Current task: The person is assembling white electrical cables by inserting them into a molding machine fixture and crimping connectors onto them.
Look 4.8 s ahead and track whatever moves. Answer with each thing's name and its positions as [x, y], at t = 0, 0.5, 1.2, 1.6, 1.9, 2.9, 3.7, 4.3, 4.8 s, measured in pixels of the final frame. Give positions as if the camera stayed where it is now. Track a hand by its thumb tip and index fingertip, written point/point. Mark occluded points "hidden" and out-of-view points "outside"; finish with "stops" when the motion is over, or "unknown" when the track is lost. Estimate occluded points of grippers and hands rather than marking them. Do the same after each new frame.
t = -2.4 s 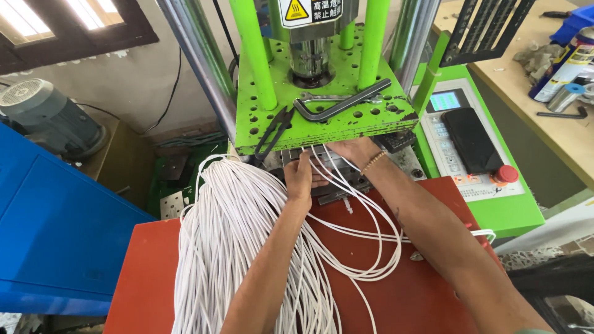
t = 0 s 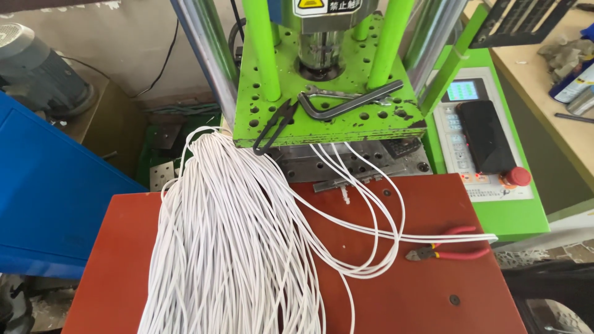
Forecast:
dark metal fixture bar: [346, 182] [346, 182] [346, 182] [346, 182] [346, 182] [375, 201] [363, 200] [355, 203] [357, 202]
pair of white cables: [390, 236] [390, 236] [509, 260] outside outside [487, 324] [465, 330] [455, 332] [460, 333]
small looped bunch of white cables: [376, 264] [376, 264] [376, 264] [376, 264] [359, 289] [320, 290] stops

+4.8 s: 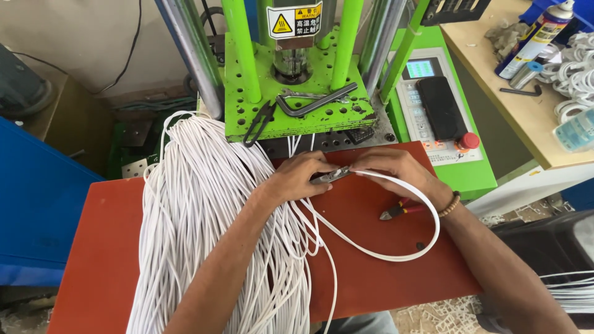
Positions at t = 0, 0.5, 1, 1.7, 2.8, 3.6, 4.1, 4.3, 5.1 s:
dark metal fixture bar: [332, 175] [337, 173] [336, 174] [341, 173] [341, 168] stops
pair of white cables: [412, 256] [410, 246] [410, 251] [413, 251] [396, 285] stops
right hand: [362, 177]/[354, 166] [366, 167]/[360, 160] [368, 170]/[360, 163] [387, 174]/[362, 160] [371, 174]/[366, 164] stops

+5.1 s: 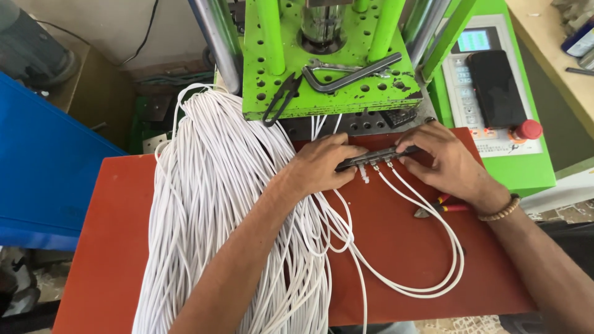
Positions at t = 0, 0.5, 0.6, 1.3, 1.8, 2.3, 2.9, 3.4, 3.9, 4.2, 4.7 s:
dark metal fixture bar: [374, 157] [372, 159] [371, 159] [374, 162] [375, 161] [372, 161] [373, 161] [371, 161] [372, 161] [376, 162] [373, 176]
pair of white cables: [432, 292] [429, 302] [427, 305] [440, 315] [443, 317] [443, 305] [435, 307] [427, 311] [426, 316] [426, 317] [452, 333]
left hand: [349, 175]/[362, 155] [349, 173]/[364, 155] [350, 174]/[365, 154] [350, 179]/[366, 157] [349, 182]/[365, 158] [349, 182]/[363, 159] [349, 181]/[363, 159] [347, 180]/[361, 159] [347, 178]/[360, 160] [349, 171]/[362, 159] [333, 148]/[336, 120]
right hand: [407, 164]/[402, 152] [407, 166]/[402, 152] [407, 166]/[401, 153] [408, 168]/[403, 154] [408, 169]/[404, 155] [405, 170]/[401, 155] [408, 170]/[401, 155] [410, 164]/[399, 150] [414, 164]/[399, 150] [414, 165]/[400, 152] [385, 131]/[380, 111]

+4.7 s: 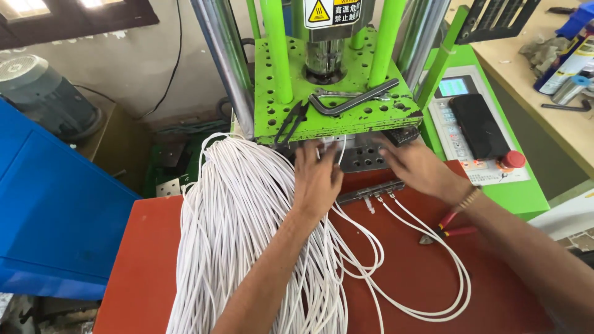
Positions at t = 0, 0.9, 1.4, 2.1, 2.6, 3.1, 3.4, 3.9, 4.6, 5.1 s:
dark metal fixture bar: [371, 192] [371, 192] [371, 192] [371, 192] [371, 192] [368, 191] [368, 187] [338, 139] [327, 132] [324, 134]
dark metal fixture bar: hidden [321, 124] [321, 124] [333, 129] [352, 172] [344, 179] stops
pair of white cables: [441, 315] [441, 315] [441, 315] [441, 315] [441, 315] [465, 320] [471, 317] [438, 288] [389, 232] [377, 236]
small looped bunch of white cables: [364, 264] [370, 264] [370, 267] [360, 277] hidden hidden hidden hidden hidden hidden
left hand: [338, 173]/[338, 148] [343, 165]/[337, 172] [342, 167]/[337, 176] [326, 173]/[336, 187] unknown
right hand: [382, 154]/[375, 137] [335, 117]/[334, 107] [452, 165]/[457, 164] [352, 119]/[355, 117] [381, 165]/[386, 156] [398, 191]/[382, 177] [404, 191]/[383, 172] [356, 147]/[346, 132] [342, 114]/[339, 114] [336, 117]/[335, 113]

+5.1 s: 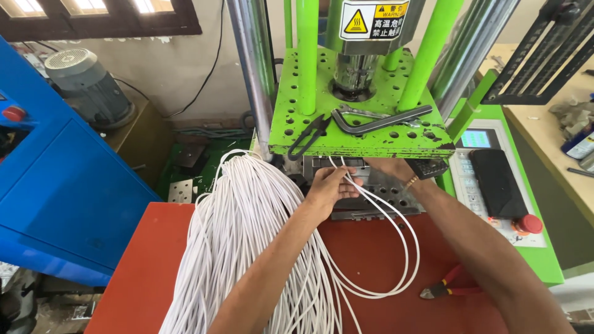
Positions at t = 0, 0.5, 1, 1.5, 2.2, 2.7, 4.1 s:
dark metal fixture bar: [345, 162] [341, 163] [325, 165] [326, 166] [334, 165] [340, 164] [342, 162]
pair of white cables: [392, 291] [384, 291] [379, 295] [379, 297] [387, 290] [389, 293] [402, 306]
right hand: [360, 146]/[360, 143] [365, 150]/[361, 145] [350, 173]/[332, 157] [351, 168]/[345, 159] [367, 171]/[353, 161] [370, 165]/[367, 159] [369, 128]/[360, 126]

